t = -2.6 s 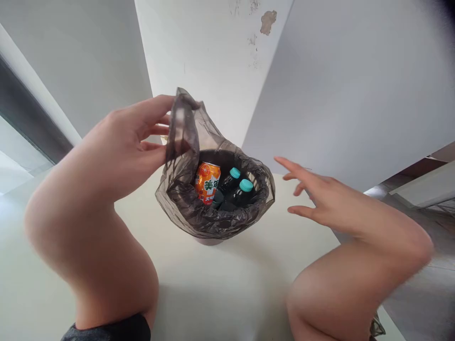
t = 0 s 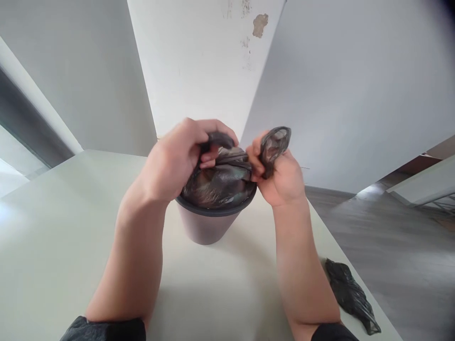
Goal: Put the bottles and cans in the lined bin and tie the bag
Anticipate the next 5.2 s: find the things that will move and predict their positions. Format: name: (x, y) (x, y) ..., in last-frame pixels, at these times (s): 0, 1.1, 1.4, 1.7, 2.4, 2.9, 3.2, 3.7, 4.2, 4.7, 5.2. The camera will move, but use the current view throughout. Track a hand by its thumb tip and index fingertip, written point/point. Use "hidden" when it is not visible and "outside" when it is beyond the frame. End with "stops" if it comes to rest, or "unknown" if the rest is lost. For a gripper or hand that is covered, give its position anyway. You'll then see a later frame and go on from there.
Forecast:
filled black trash bag: (219, 180) (224, 178) (222, 186) (229, 193) (230, 189) (228, 189) (226, 184) (223, 183) (220, 178) (218, 182) (225, 184)
left hand: (208, 131)/(233, 147) (227, 125)/(235, 141) (246, 143)/(246, 145) (251, 166)/(258, 169) (237, 159)/(239, 169) (242, 150)/(233, 171) (238, 143)/(239, 150) (239, 148)/(236, 156) (208, 138)/(205, 141) (237, 133)/(236, 140) (209, 139)/(220, 141)
right hand: (260, 140)/(263, 152) (311, 142)/(293, 159) (258, 140)/(254, 160) (238, 158)/(245, 172) (246, 168)/(260, 157) (239, 167)/(244, 169) (242, 164)/(244, 171) (243, 164)/(245, 170) (247, 172)/(253, 182) (235, 178)/(229, 176) (240, 156)/(234, 157)

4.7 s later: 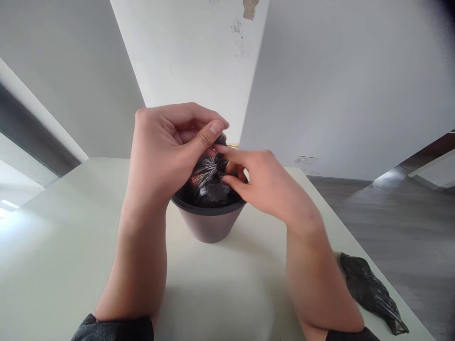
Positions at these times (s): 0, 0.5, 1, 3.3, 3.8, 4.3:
filled black trash bag: (212, 180) (220, 181) (243, 168) (320, 261) stops
empty black trash bag: (371, 291) (371, 291) (371, 291) (371, 291) (427, 317) (292, 223)
mauve plastic bin with dark rim: (211, 215) (211, 215) (222, 222) (221, 194) (215, 197) (206, 202)
left hand: (224, 124)/(224, 133) (199, 135)/(211, 136) (197, 147)/(199, 161) (199, 160)/(205, 148) unknown
right hand: (230, 174)/(224, 173) (233, 150)/(227, 152) (280, 122)/(264, 125) (392, 259)/(384, 241) (450, 312)/(443, 308) (371, 204)/(348, 190)

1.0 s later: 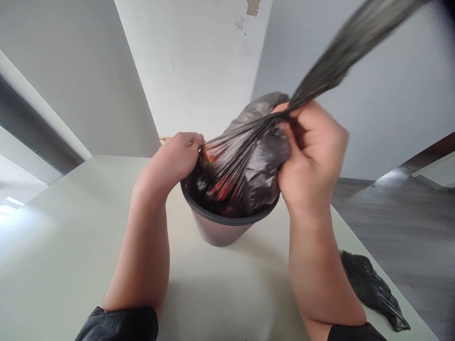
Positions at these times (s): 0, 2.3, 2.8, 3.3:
filled black trash bag: (247, 163) (322, 258) stops
empty black trash bag: (373, 288) (373, 288) (431, 315) (299, 217)
mauve plastic bin with dark rim: (225, 218) (223, 191) (218, 193) (210, 197)
left hand: (200, 144)/(202, 158) (202, 157)/(208, 146) unknown
right hand: (284, 117)/(268, 120) (396, 257)/(387, 240) (454, 310)/(446, 306) (376, 195)/(353, 181)

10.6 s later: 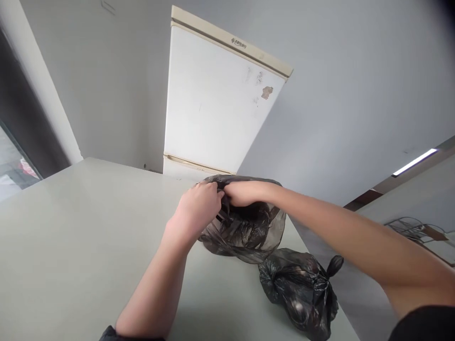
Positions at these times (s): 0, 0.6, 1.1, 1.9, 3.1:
empty black trash bag: (243, 223) (233, 214) (235, 217) (235, 210) (228, 203)
mauve plastic bin with dark rim: (238, 232) (230, 227) stops
left hand: (219, 192)/(218, 198) (196, 203)/(199, 209) (212, 197)/(211, 194) (201, 218)/(201, 216) (210, 203)/(204, 198)

